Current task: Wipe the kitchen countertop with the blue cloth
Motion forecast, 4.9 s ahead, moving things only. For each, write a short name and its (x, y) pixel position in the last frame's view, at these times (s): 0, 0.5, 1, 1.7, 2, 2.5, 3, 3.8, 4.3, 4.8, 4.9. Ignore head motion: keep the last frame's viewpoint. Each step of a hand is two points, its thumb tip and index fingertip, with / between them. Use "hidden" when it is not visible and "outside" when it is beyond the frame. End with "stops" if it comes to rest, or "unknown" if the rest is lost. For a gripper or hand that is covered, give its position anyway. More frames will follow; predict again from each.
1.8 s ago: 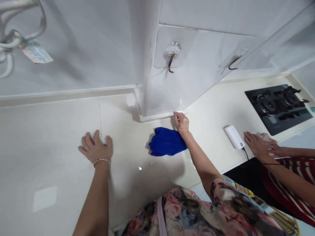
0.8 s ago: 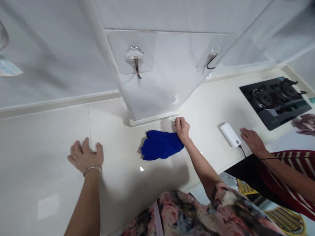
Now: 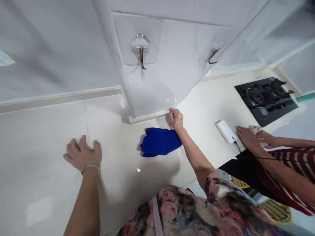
left hand: (96, 142)/(85, 136) (99, 138)/(88, 134) (138, 125)/(126, 115) stops
right hand: (171, 112)/(167, 110) (166, 112)/(162, 111) (166, 114)/(162, 111) (167, 114)/(162, 111) (166, 113)/(163, 112) (167, 113)/(165, 115) (166, 114)/(163, 112) (164, 114)/(161, 112) (164, 115)/(161, 112) stops

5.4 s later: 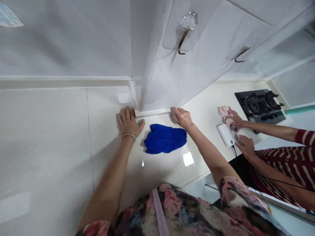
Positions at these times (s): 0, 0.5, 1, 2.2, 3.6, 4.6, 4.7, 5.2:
right hand: (174, 113)/(170, 109) (175, 113)/(170, 109) (174, 113)/(168, 110) (174, 112)/(168, 110) (171, 112)/(166, 110) (173, 110)/(169, 110) (172, 110)/(168, 110) (168, 116)/(164, 117)

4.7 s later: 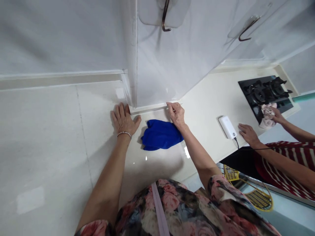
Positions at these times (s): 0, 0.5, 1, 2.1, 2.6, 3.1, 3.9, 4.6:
blue cloth: (161, 135) (161, 135) (163, 137) (132, 125) (157, 120) (178, 122) (216, 150) (176, 173)
left hand: (139, 116)/(126, 106) (139, 116)/(127, 105) (135, 118)/(126, 107) (109, 119)/(102, 109) (106, 119)/(102, 110) (106, 119)/(101, 109) (123, 145)/(110, 133) (139, 157)/(129, 143)
right hand: (169, 104)/(165, 104) (165, 111)/(162, 112) (176, 129)/(176, 123) (119, 134)/(117, 126) (149, 127)/(147, 118) (165, 121)/(171, 112) (201, 143)/(205, 136) (166, 179)/(166, 163)

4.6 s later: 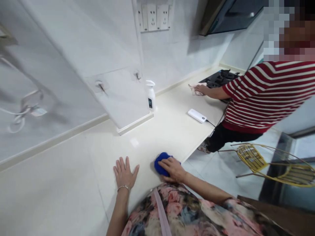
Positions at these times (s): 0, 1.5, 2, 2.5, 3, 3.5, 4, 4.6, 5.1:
blue cloth: (164, 164) (159, 127) (164, 113) (161, 114) (157, 124) (147, 131) (153, 118) (137, 131) (122, 146)
right hand: (162, 175)/(158, 162) (155, 131)/(154, 124) (158, 115)/(161, 110) (156, 118)/(154, 112) (150, 130)/(150, 122) (145, 135)/(145, 129) (151, 117)/(153, 111) (131, 137)/(130, 126) (121, 155)/(113, 147)

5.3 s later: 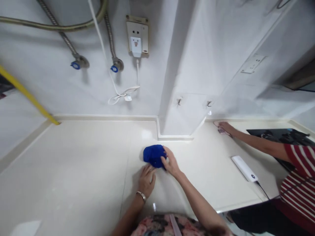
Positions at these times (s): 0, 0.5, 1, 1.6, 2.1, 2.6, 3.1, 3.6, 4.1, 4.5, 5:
blue cloth: (155, 156) (153, 155) (148, 132) (147, 125) (152, 155) (145, 152) (149, 131) (149, 127) (155, 124) (155, 134) (162, 164)
left hand: (152, 175)/(155, 169) (161, 165)/(162, 158) (153, 137)/(154, 133) (154, 127)/(153, 125) (160, 161)/(158, 154) (152, 150)/(150, 146) (156, 129)/(154, 126) (153, 122)/(152, 121) (157, 120)/(156, 117) (158, 132)/(158, 129) (169, 170)/(168, 164)
right hand: (162, 159)/(162, 149) (192, 191)/(189, 180) (191, 193)/(189, 180) (192, 192)/(188, 179) (192, 190)/(189, 178) (197, 199)/(194, 186) (198, 202)/(194, 189) unknown

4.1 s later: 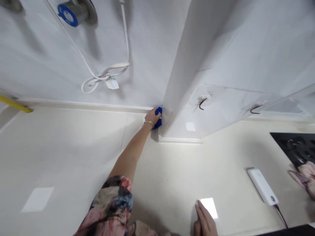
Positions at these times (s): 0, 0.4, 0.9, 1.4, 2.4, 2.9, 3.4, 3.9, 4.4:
blue cloth: (156, 118) (155, 132) (160, 172) (151, 187) (143, 121) (54, 148) (70, 178) (148, 175) (161, 194)
left hand: (160, 113)/(159, 109) (159, 130)/(159, 125) (169, 182)/(169, 172) (157, 197)/(159, 187) (149, 122)/(149, 116) (68, 141)/(61, 137) (83, 173)/(78, 164) (158, 181)/(157, 168) outside/(144, 228)

